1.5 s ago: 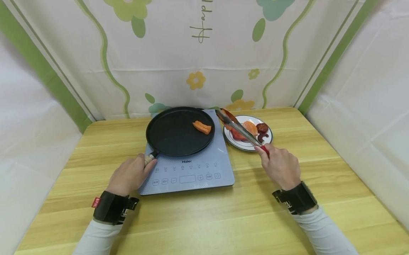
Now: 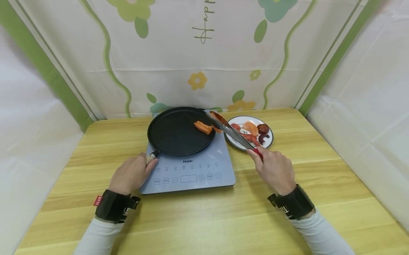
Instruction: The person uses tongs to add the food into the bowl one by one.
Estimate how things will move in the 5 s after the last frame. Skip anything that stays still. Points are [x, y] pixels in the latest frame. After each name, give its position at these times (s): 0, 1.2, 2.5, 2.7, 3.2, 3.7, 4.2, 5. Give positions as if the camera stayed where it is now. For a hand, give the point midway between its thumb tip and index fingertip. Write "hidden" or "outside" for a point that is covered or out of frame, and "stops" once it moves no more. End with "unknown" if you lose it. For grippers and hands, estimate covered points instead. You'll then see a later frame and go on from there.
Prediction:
metal tongs with red handle: [234, 134] [223, 139] [218, 139] [217, 139] [215, 140] [215, 139] [216, 139] [221, 138]
orange meat strip: [216, 123] [205, 131] [202, 134] [201, 134] [199, 134] stops
right hand: [254, 155] [246, 161] [240, 160] [239, 159] [235, 159] [235, 159] [237, 159] [242, 159]

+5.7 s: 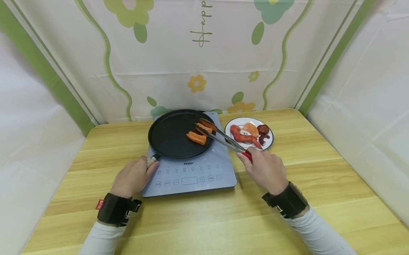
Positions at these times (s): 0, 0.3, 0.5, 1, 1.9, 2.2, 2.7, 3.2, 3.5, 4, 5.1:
metal tongs with red handle: [224, 139] [225, 139] [227, 139] [230, 139] [236, 140] [238, 140] [240, 139] [241, 140] [242, 140] [244, 139] [249, 139]
right hand: [245, 161] [247, 161] [249, 160] [251, 161] [257, 161] [259, 162] [262, 163] [264, 163] [264, 163] [265, 163] [268, 161]

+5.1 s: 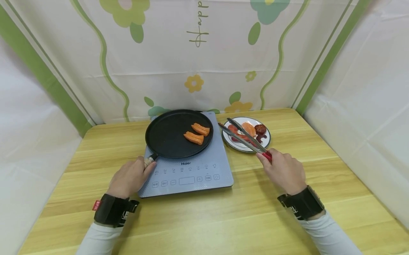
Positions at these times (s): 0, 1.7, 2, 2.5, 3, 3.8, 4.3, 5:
metal tongs with red handle: [245, 138] [252, 136] [254, 136] [256, 136] [259, 137] [262, 138] [261, 138] [258, 138]
right hand: [265, 161] [271, 158] [272, 158] [274, 157] [277, 157] [280, 159] [278, 159] [273, 157]

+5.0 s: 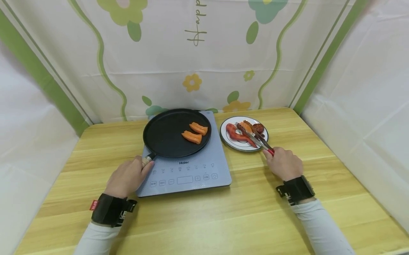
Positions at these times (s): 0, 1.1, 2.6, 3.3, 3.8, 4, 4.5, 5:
metal tongs with red handle: [256, 137] [257, 136] [257, 134] [255, 132] [253, 130] [250, 128] [244, 125] [238, 122]
striped salmon piece: [246, 127] [248, 126] [248, 122] [246, 120] [244, 117] [240, 116] [234, 112] [228, 109]
right hand: [270, 156] [271, 154] [272, 154] [271, 153] [270, 151] [267, 149] [260, 144] [255, 140]

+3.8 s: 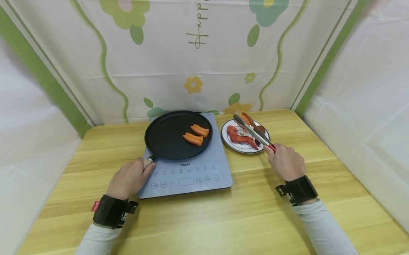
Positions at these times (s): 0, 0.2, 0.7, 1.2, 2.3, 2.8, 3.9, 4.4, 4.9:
metal tongs with red handle: [254, 132] [251, 130] [245, 127] [239, 124] [228, 123] [222, 123] [213, 124] [212, 126] [211, 126]
striped salmon piece: [245, 119] [241, 118] [235, 114] [229, 111] [217, 110] [212, 111] [202, 113] [200, 115] [200, 117]
right hand: [271, 153] [268, 151] [261, 146] [256, 142] [243, 140] [240, 142] [232, 142] stops

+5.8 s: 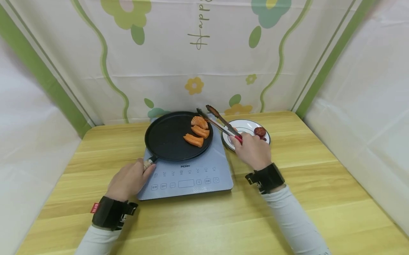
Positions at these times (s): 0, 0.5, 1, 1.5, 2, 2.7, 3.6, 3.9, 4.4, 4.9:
metal tongs with red handle: [220, 124] [233, 123] [246, 119] [254, 118] [263, 123] [272, 133] [272, 140] [272, 140] [272, 143] [267, 142]
right hand: [238, 143] [249, 143] [262, 140] [270, 140] [281, 144] [291, 154] [290, 161] [290, 162] [288, 163] [283, 163]

